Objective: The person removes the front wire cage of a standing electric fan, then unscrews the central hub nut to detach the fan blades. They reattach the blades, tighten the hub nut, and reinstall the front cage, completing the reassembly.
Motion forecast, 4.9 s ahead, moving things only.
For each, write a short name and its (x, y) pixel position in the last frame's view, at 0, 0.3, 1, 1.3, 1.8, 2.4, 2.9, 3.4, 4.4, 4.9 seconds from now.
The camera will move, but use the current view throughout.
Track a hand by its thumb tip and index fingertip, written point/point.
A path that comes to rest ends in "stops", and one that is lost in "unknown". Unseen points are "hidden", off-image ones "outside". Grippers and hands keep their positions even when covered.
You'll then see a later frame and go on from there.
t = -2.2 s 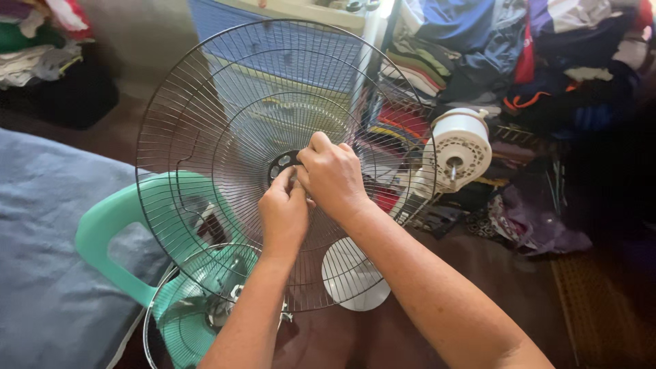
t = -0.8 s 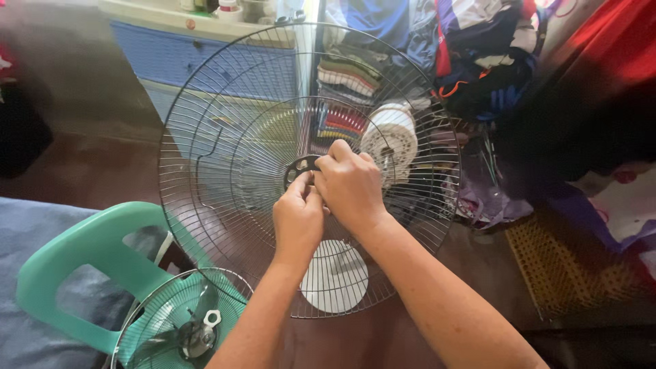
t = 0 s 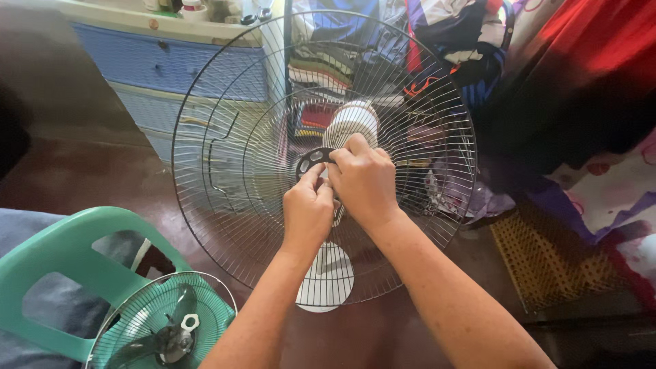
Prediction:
black wire rear fan guard: (321, 170) (335, 165) (353, 161) (356, 154) (360, 147) (361, 146) (361, 143) (360, 144) (367, 145) (372, 146)
left hand: (327, 181)/(326, 164) (338, 177)/(339, 161) (354, 175)/(356, 156) (352, 169)/(357, 149) (354, 164)/(360, 145) (342, 164)/(352, 149) (344, 163)/(352, 145) (346, 161)/(351, 138) (362, 168)/(358, 139) (371, 170)/(359, 143)
right hand: (332, 164)/(334, 159) (342, 161)/(346, 156) (365, 155)/(366, 150) (373, 149)/(369, 142) (375, 148)/(373, 139) (368, 143)/(373, 140) (368, 140)/(372, 140) (368, 146)/(370, 138) (374, 169)/(380, 144) (385, 172)/(396, 148)

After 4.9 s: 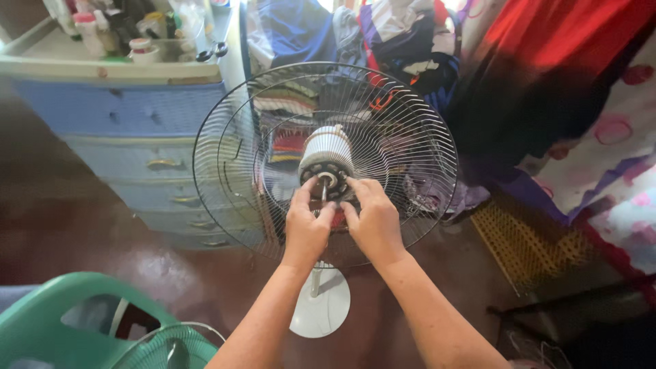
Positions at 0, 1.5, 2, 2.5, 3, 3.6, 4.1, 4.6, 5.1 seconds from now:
left hand: (330, 203)/(314, 177) (326, 208)/(322, 179) (321, 122)/(317, 77) (308, 224)/(311, 219) (310, 262)/(314, 264) (307, 261)/(308, 262) (302, 261)/(303, 259) (292, 260)/(293, 258) (293, 260)/(295, 256)
right hand: (343, 204)/(350, 179) (337, 194)/(336, 185) (364, 110)/(370, 74) (329, 232)/(329, 221) (330, 269)/(329, 264) (343, 262)/(344, 259) (342, 264)/(343, 258) (333, 264)/(334, 258) (337, 261)/(338, 251)

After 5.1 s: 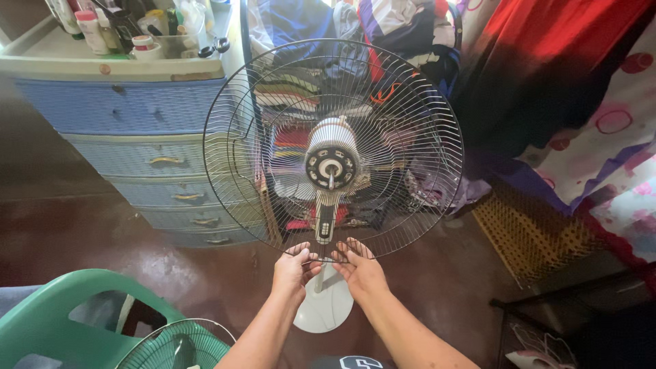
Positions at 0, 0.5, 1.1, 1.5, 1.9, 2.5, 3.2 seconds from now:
black wire rear fan guard: (330, 166) (335, 166) (334, 166) (335, 166) (335, 167) (336, 167) (339, 176)

